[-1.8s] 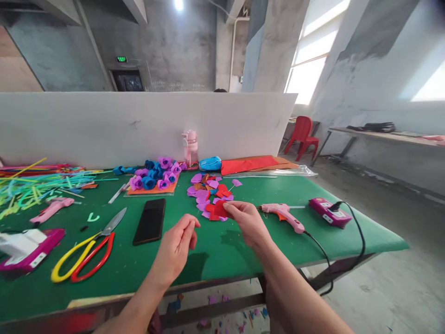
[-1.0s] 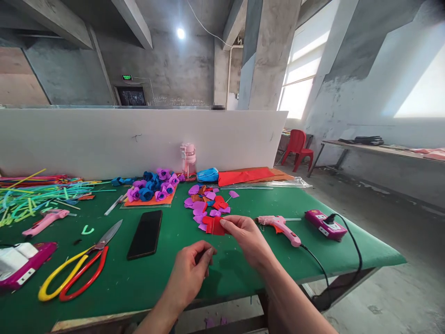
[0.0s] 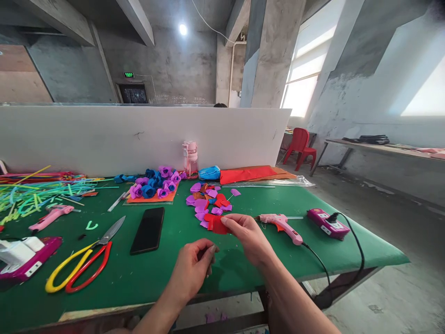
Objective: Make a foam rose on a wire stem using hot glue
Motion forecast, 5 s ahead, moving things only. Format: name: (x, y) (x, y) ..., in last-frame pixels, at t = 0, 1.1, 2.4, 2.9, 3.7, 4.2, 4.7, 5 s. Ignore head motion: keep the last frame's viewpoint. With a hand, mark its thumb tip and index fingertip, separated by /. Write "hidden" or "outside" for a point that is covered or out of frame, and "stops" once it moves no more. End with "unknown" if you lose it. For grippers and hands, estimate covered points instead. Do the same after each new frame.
red foam petal (bud piece): (218, 225) (214, 218) (202, 229) (203, 227) (201, 226) (208, 231) stops
left hand: (219, 246)/(219, 258) (210, 233)/(212, 240) (199, 230)/(196, 235) (200, 229)/(200, 235) (200, 231)/(197, 233) (211, 238)/(207, 245) stops
right hand: (221, 217)/(216, 229) (210, 229)/(211, 223) (197, 242)/(198, 237) (200, 236)/(203, 240) (199, 241)/(201, 237) (204, 235)/(206, 239) stops

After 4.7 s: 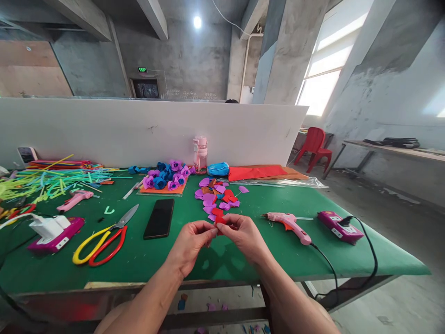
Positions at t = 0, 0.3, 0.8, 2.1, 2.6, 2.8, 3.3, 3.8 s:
red foam petal (bud piece): (219, 222) (218, 221) (216, 222) (206, 216) (204, 212) stops
left hand: (221, 229)/(219, 233) (221, 229)/(217, 233) (220, 229)/(214, 235) (209, 220)/(204, 223) (207, 216)/(203, 219) stops
right hand: (217, 224)/(216, 228) (215, 224)/(214, 228) (214, 225)/(212, 227) (213, 226)/(210, 231) (207, 236)/(208, 243) stops

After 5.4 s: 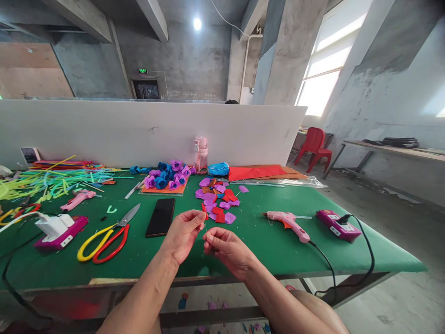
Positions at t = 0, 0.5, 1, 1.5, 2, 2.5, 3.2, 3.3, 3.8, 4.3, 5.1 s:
red foam petal (bud piece): (205, 214) (203, 211) (208, 206) (204, 212) (221, 216) (233, 233) (232, 234) (233, 235) (228, 234) stops
thin wire stem: (207, 230) (206, 230) (211, 225) (208, 229) (211, 223) (226, 242) (225, 243) (226, 243) (222, 243) stops
left hand: (207, 214)/(204, 218) (208, 214)/(203, 219) (202, 209)/(206, 211) (209, 215)/(208, 217) (218, 224)/(208, 231) (244, 247)/(224, 249) (236, 248)/(226, 248) (235, 247)/(226, 247) stops
right hand: (208, 234)/(206, 240) (209, 235)/(206, 240) (213, 230)/(210, 234) (210, 234)/(207, 239) (229, 215)/(219, 217) (234, 235)/(230, 237) (237, 230)/(234, 233) (244, 221)/(239, 228) (227, 233)/(228, 235) (229, 237)/(228, 238) (231, 232)/(229, 233)

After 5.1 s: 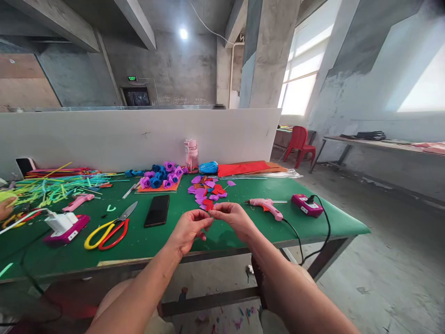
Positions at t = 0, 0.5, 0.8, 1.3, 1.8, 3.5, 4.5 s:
red foam petal (bud piece): (209, 212) (197, 208) (196, 235) (194, 236) (202, 234) (185, 205) (195, 202)
thin wire stem: (206, 220) (194, 212) (200, 256) (195, 256) (204, 252) (183, 218) (188, 214)
left hand: (215, 220)/(209, 221) (199, 209)/(194, 209) (201, 244)/(199, 244) (200, 244)/(198, 243) (209, 251)/(205, 252) (189, 218)/(183, 223) (196, 204)/(193, 209)
right hand: (212, 209)/(212, 212) (211, 213)/(211, 216) (207, 273)/(202, 266) (200, 272)/(199, 274) (206, 264)/(205, 267) unknown

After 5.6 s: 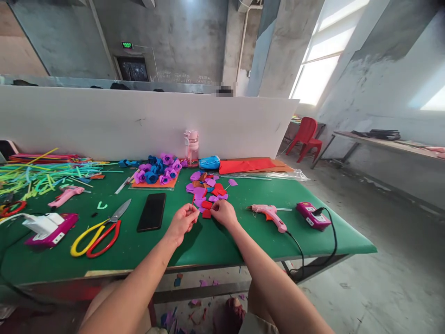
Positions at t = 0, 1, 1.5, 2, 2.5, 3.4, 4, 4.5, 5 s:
red foam petal (bud piece): (200, 208) (201, 211) hidden hidden hidden (206, 222) (202, 214) (198, 208) (195, 208)
thin wire stem: (193, 219) (194, 218) (195, 217) (197, 217) (195, 216) (199, 225) (197, 220) (195, 217) (203, 227)
red foam petal: (207, 214) (208, 215) (209, 214) (205, 222) (205, 225) (209, 231) (209, 230) (214, 232) (212, 237)
left hand: (202, 211)/(196, 214) (199, 214)/(199, 216) (200, 214)/(199, 217) (204, 217)/(202, 218) (202, 214)/(201, 221) (209, 228)/(207, 226) (210, 228)/(208, 222) (205, 221)/(204, 225) (214, 231)/(210, 234)
right hand: (212, 209)/(212, 211) (211, 212)/(213, 212) (211, 213)/(212, 212) (205, 224)/(206, 216) (205, 223)/(207, 223) (281, 221)/(281, 224) (226, 228)/(224, 232) (218, 229)/(218, 235) (216, 235)/(216, 241)

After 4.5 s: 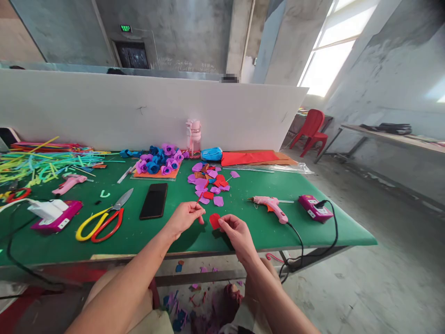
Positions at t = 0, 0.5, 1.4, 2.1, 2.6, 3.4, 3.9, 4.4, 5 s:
thin wire stem: (196, 206) (204, 216) (185, 206) (185, 217) stops
red foam petal: (215, 221) (212, 226) (201, 222) stops
red foam petal: (208, 195) (208, 195) (208, 195) (202, 195) (209, 199) (214, 262) (213, 267) (229, 260) (239, 261)
scissors with red and yellow handles: (106, 217) (106, 217) (106, 217) (106, 217) (114, 212) (185, 258) (200, 261) (185, 276) (211, 296)
left hand: (207, 211)/(205, 215) (215, 221)/(211, 223) (182, 210)/(188, 208) (148, 201)/(150, 205) (103, 224)/(105, 211) (199, 256)/(190, 238) (212, 265)/(201, 245) (203, 269)/(202, 255) (199, 295)/(210, 275)
right hand: (219, 218)/(219, 224) (217, 223)/(217, 230) (206, 191)/(208, 189) (201, 192)/(202, 195) (207, 200)/(211, 203) (219, 254)/(211, 259) (216, 264)/(215, 267) (229, 255)/(223, 258) (238, 257)/(232, 258)

